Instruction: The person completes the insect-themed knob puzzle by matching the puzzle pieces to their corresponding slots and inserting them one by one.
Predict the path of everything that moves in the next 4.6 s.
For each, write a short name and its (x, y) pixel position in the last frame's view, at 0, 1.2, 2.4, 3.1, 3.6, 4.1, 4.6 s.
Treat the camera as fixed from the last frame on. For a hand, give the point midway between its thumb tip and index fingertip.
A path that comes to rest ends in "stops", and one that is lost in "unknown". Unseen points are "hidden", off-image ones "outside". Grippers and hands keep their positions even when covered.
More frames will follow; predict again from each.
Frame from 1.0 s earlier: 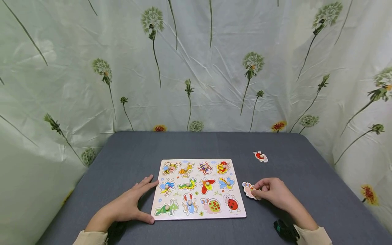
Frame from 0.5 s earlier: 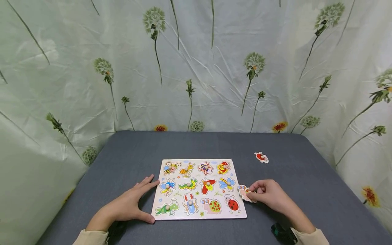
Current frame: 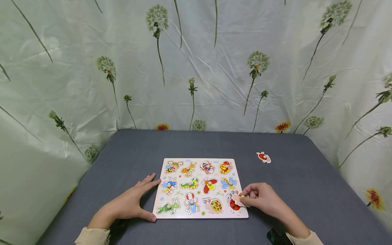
pink snail puzzle piece: (241, 199) (216, 204) (212, 206) stops
right hand: (240, 201) (217, 206) (212, 209) (212, 210) (220, 201) (236, 177) (253, 160)

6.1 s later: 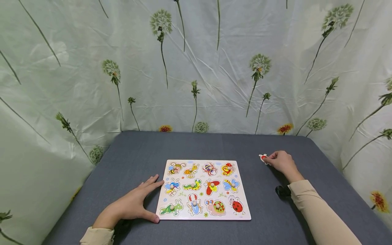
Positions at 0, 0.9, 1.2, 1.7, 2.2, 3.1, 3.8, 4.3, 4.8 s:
red ladybug puzzle piece: (265, 159) (264, 162) (262, 164) (263, 167) (263, 167) (264, 169) (259, 173) (250, 182) (240, 196)
right hand: (267, 163) (266, 165) (264, 166) (264, 168) (266, 168) (266, 171) (258, 175) (249, 185) (240, 199)

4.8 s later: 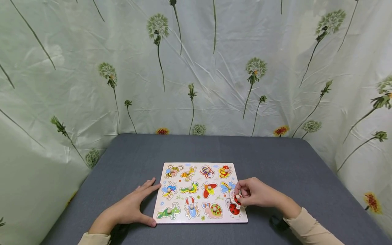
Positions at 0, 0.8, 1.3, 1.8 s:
red ladybug puzzle piece: (237, 199) (234, 206) stops
right hand: (237, 201) (232, 209) stops

